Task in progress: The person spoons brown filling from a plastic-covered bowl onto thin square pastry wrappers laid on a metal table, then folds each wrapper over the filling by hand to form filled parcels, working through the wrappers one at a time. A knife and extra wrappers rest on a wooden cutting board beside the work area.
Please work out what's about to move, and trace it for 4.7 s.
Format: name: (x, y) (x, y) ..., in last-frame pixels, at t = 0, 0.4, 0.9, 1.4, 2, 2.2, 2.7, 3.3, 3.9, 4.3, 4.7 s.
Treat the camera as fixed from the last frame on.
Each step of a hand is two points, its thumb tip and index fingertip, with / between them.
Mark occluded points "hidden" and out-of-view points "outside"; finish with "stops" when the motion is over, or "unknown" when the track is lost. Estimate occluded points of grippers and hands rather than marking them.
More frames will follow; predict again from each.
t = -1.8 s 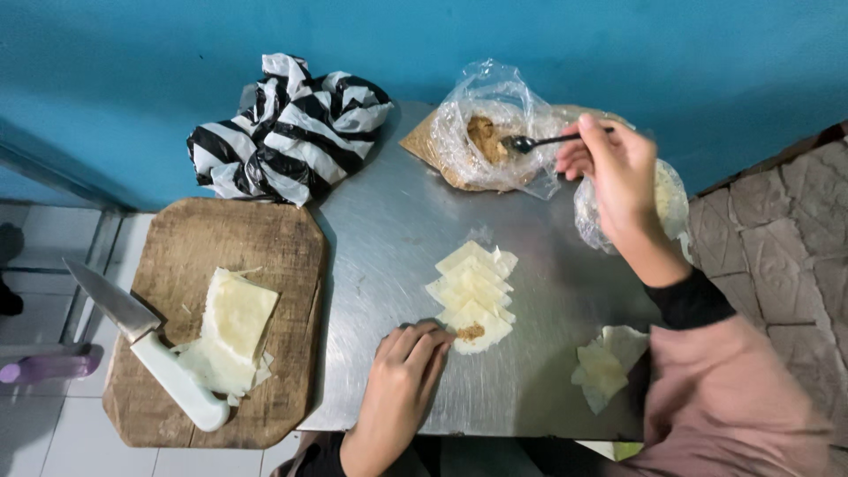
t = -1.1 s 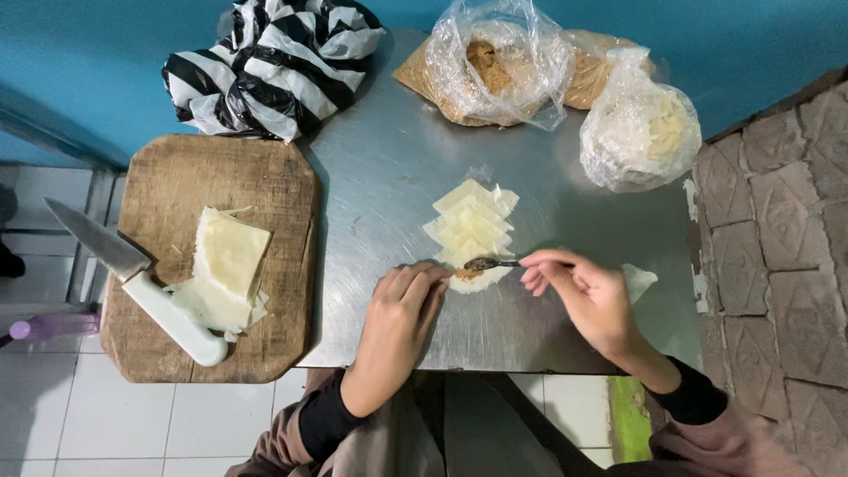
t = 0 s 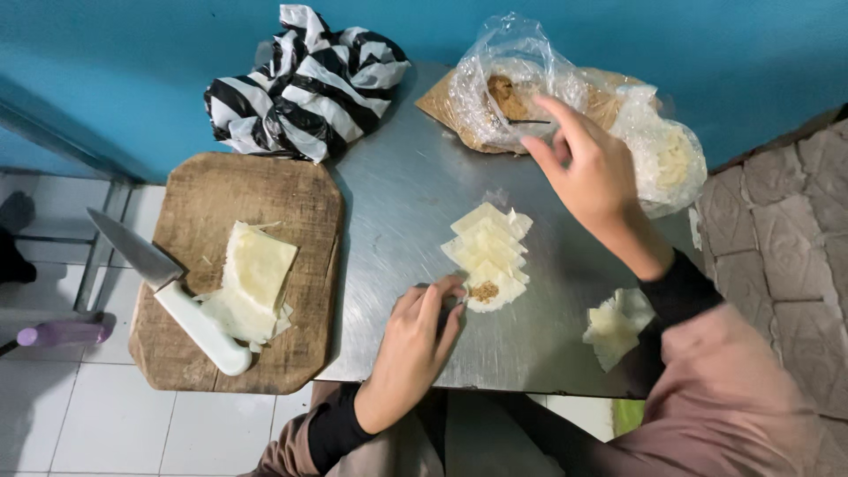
left hand: (461, 311)/(458, 281) (461, 322)/(467, 296) (469, 328)/(473, 293) (474, 332)/(481, 298) (475, 335)/(481, 300) (474, 336)/(483, 300) (476, 333)/(484, 297) (474, 333)/(485, 296) (461, 331)/(482, 294) (470, 325)/(483, 294) (461, 324)/(480, 290)
right hand: (531, 142)/(541, 101) (536, 305)/(538, 288) (525, 303)/(529, 290) (514, 308)/(514, 293) (512, 315)/(502, 296) (516, 316)/(506, 295) (514, 314)/(505, 295) (512, 317)/(502, 295) (525, 315)/(509, 297) (521, 314)/(508, 293) (503, 314)/(502, 294)

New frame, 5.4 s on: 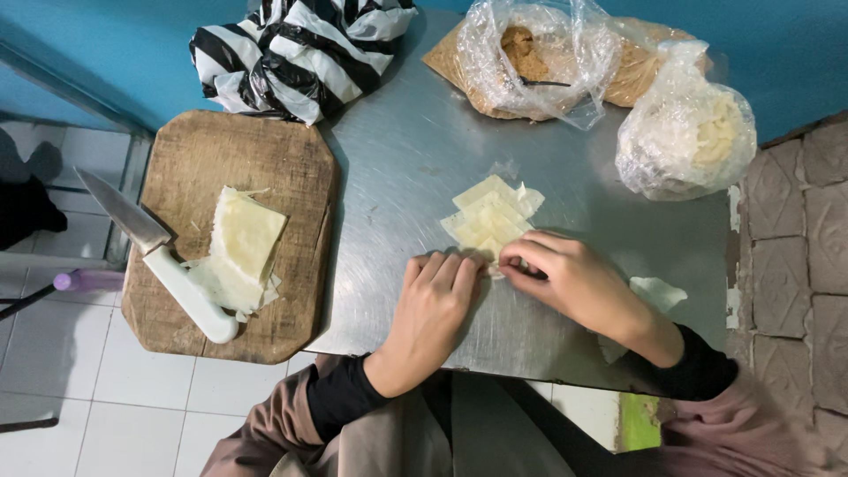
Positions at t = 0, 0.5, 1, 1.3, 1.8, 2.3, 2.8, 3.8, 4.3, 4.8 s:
pastry wrapper with brown filling: (493, 265) (492, 266) (492, 265) (493, 262) (492, 255) (492, 255) (489, 250) (497, 241) stops
left hand: (474, 283)/(474, 267) (473, 285)/(475, 261) (468, 286)/(474, 261) (464, 285)/(477, 259) (464, 274)/(474, 248) (472, 269)/(474, 249) (477, 258)/(472, 243) (472, 261)/(483, 235) (471, 257)/(478, 238) (475, 251)/(480, 231)
right hand: (507, 276)/(505, 258) (513, 286)/(502, 263) (516, 281)/(505, 264) (519, 277)/(507, 260) (507, 257)/(508, 246) (507, 271)/(503, 251) (506, 257)/(502, 242) (505, 252)/(506, 238) (507, 259)/(505, 241) (505, 246)/(504, 230)

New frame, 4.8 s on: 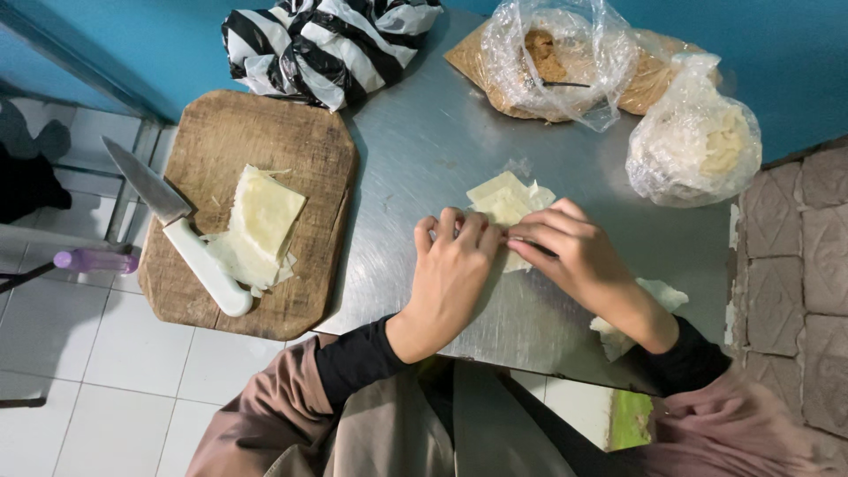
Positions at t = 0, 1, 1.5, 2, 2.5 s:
pastry wrapper with brown filling: (504, 235) (501, 230) (502, 229) (509, 216) (508, 209)
left hand: (483, 248)/(489, 228) (474, 257)/(490, 229) (472, 278)/(481, 248) (481, 282)/(485, 248) (483, 287)/(485, 249)
right hand: (513, 244)/(512, 228) (510, 242)/(507, 225) (525, 254)/(504, 227) (521, 234)/(505, 207) (514, 218)/(511, 200)

